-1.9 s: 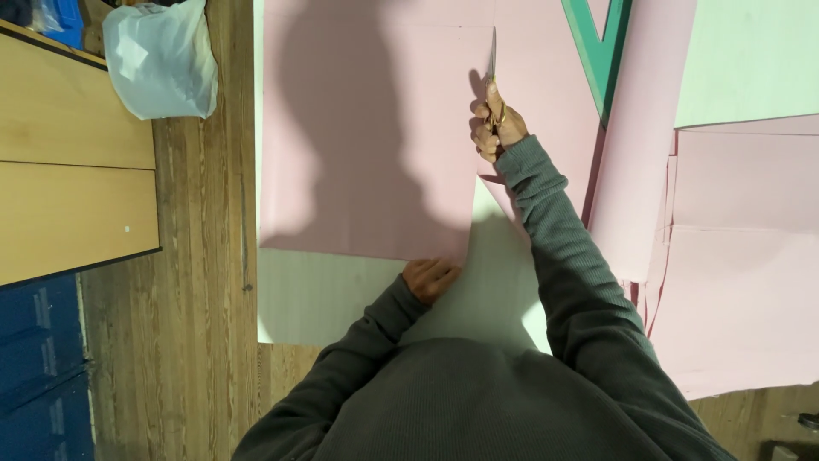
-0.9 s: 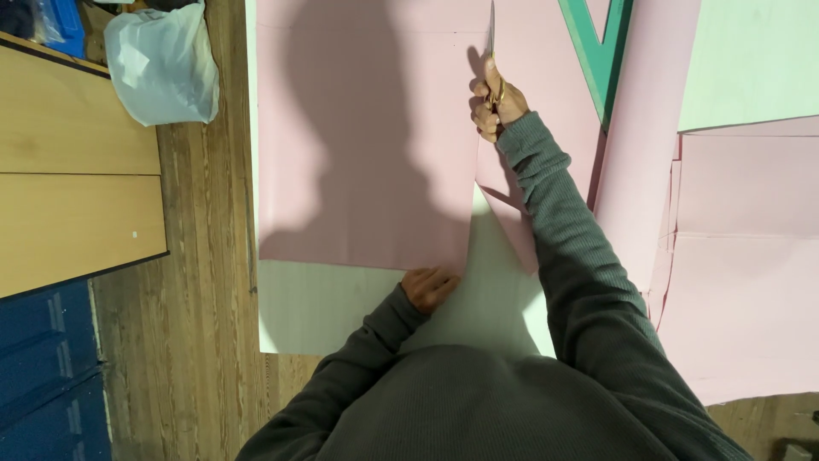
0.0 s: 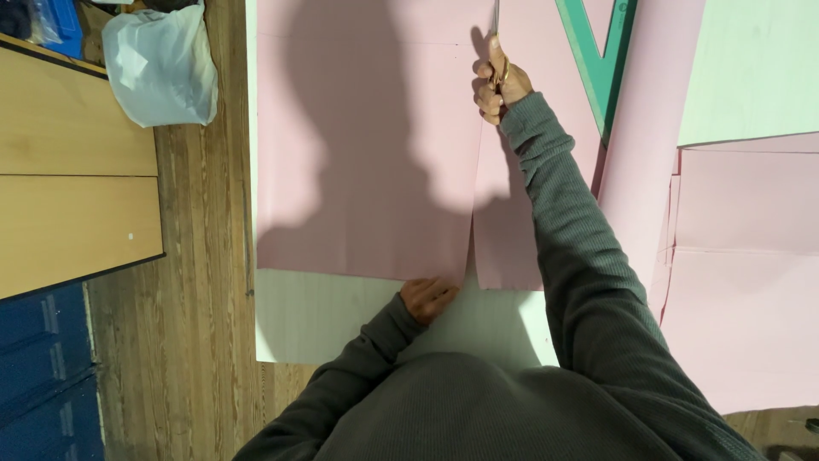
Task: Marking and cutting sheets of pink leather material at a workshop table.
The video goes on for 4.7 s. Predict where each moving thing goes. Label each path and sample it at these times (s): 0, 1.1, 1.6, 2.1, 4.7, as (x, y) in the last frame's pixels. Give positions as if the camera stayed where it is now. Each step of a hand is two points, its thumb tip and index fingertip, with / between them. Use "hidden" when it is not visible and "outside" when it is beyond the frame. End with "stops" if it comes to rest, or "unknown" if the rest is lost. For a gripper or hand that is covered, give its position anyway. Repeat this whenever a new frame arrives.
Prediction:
gold-handled scissors: (496, 49) (503, 7) outside outside hidden
large unrolled pink leather sheet: (422, 141) (423, 132) (423, 129) (422, 122) (422, 94)
right hand: (499, 34)/(492, 74) outside/(497, 35) outside/(499, 15) outside unknown

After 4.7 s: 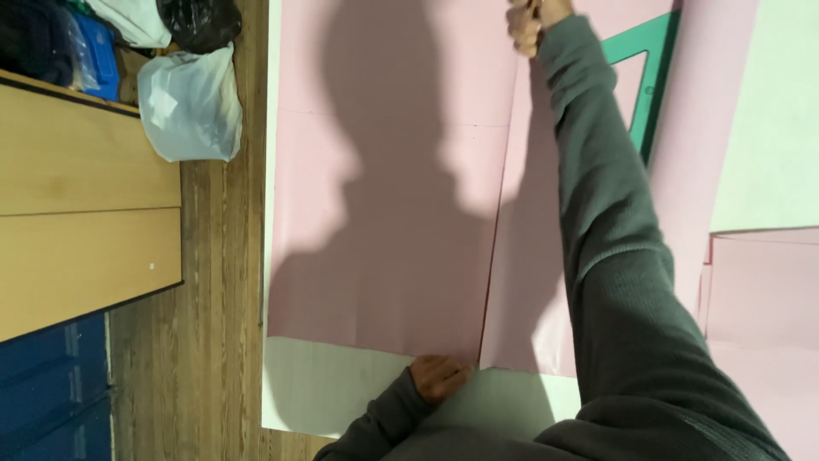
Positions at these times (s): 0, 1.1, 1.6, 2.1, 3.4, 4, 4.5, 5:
gold-handled scissors: hidden (536, 359) (592, 417) stops
stack of cut pink leather sheets: (768, 333) (768, 333) (768, 333) (718, 324) (770, 371) (773, 377) (790, 385) (795, 386)
large unrolled pink leather sheet: (442, 179) (412, 249) stops
left hand: (462, 369)/(466, 368) (467, 440)/(451, 438) (649, 458)/(660, 444) (651, 376)/(641, 338) (659, 434)/(652, 374) (632, 415)/(632, 374) outside (678, 433)/(691, 383)

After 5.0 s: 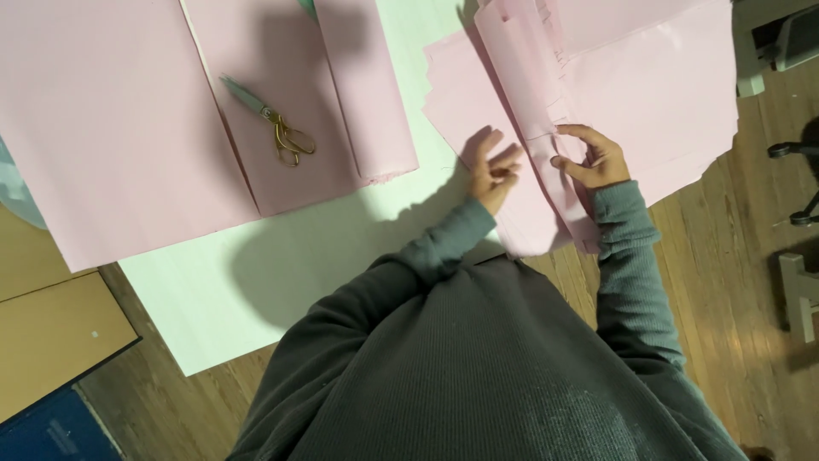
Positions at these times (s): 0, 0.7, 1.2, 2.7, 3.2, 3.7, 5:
left hand: (514, 180)/(501, 131) (506, 199)/(483, 152) (488, 164)/(508, 140) (559, 217)/(553, 164) (512, 181)/(498, 133) (514, 182)/(491, 134) (500, 185)/(467, 153)

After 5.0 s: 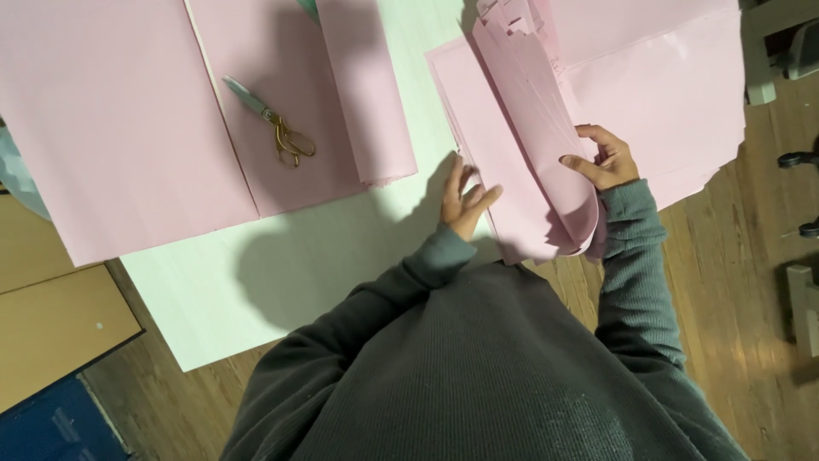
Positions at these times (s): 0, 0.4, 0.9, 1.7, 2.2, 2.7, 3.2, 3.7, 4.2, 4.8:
left hand: (499, 191)/(466, 157) (599, 241)/(589, 168) (464, 167)/(434, 139) (509, 181)/(495, 137) (521, 193)/(544, 141) (508, 174)/(488, 133) (547, 187)/(545, 141) (488, 168)/(467, 131) (488, 162)/(475, 122) (492, 167)/(473, 127)
right hand: (564, 162)/(568, 136) (576, 156)/(574, 130) (541, 180)/(537, 148) (588, 168)/(578, 176) (523, 192)/(556, 154) (576, 170)/(586, 141) (546, 166)/(555, 158) (587, 164)/(590, 153) (505, 200)/(539, 156) (609, 163)/(600, 155)

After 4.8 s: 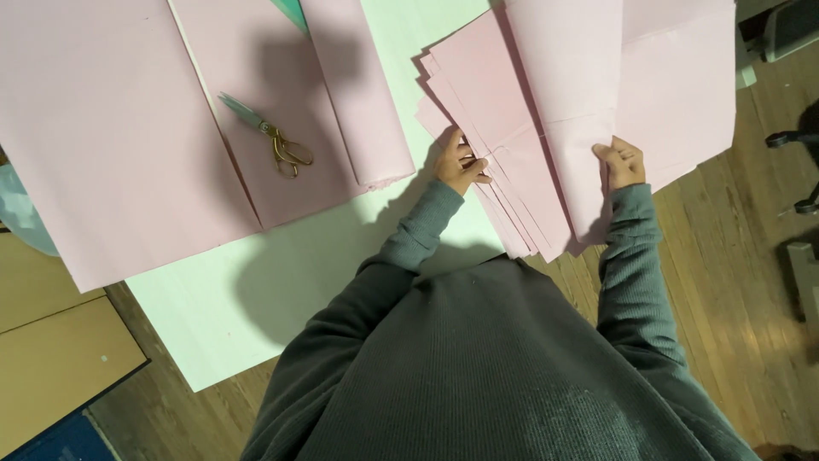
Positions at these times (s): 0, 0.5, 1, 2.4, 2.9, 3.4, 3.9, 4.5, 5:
stack of cut pink leather sheets: (578, 100) (579, 101) (587, 102) (573, 80) (554, 81) (553, 76) (567, 87) (548, 120) (293, 176)
left hand: (483, 161)/(461, 125) (481, 162)/(459, 128) (454, 125)/(422, 94) (468, 173)/(461, 169) (474, 186)/(456, 169) (471, 155)/(439, 137) (451, 158)/(419, 131) (460, 186)/(427, 168) (377, 330)/(376, 297)
right hand: (596, 147)/(587, 141) (584, 149)/(574, 144) (511, 197)/(521, 179) (622, 35)/(654, 21) (614, 41)/(653, 30) (616, 44)/(665, 35) (627, 67)/(675, 65) (612, 77)/(678, 45) (401, 203)/(422, 171)

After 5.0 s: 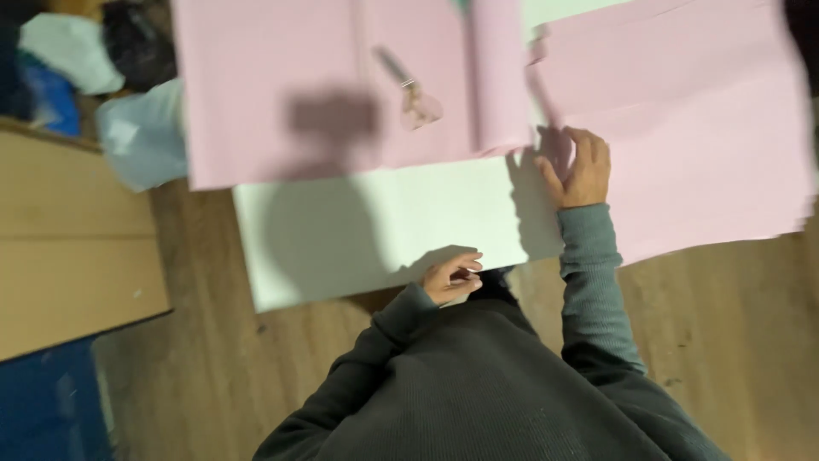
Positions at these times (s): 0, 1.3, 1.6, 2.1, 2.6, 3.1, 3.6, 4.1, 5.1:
gold-handled scissors: (409, 87) (409, 87) (409, 87) (409, 87) (409, 87) (409, 87) (409, 87) (461, 68) (178, 37)
roll of pink leather: (499, 74) (499, 74) (499, 74) (490, 70) (484, 64) (585, 86) (544, 45) (544, 45) hidden
large unrolled pink leather sheet: (326, 87) (326, 87) (326, 87) (326, 87) (326, 87) outside (379, 12) (379, 12) outside
left hand: (474, 285)/(477, 255) (125, 199)/(136, 180) (116, 156)/(134, 141) (177, 108)/(196, 96) (201, 93)/(220, 85) (218, 82)/(236, 76) (240, 61)/(253, 40) (209, 63)/(239, 47) outside
right hand: (539, 158)/(571, 129) (348, 132)/(385, 129) (396, 132)/(416, 135) (511, 145)/(519, 160) (504, 130)/(510, 146) (619, 120)/(631, 126) (535, 100)/(540, 88) (461, 91)/(473, 93) (141, 24)/(142, 29)

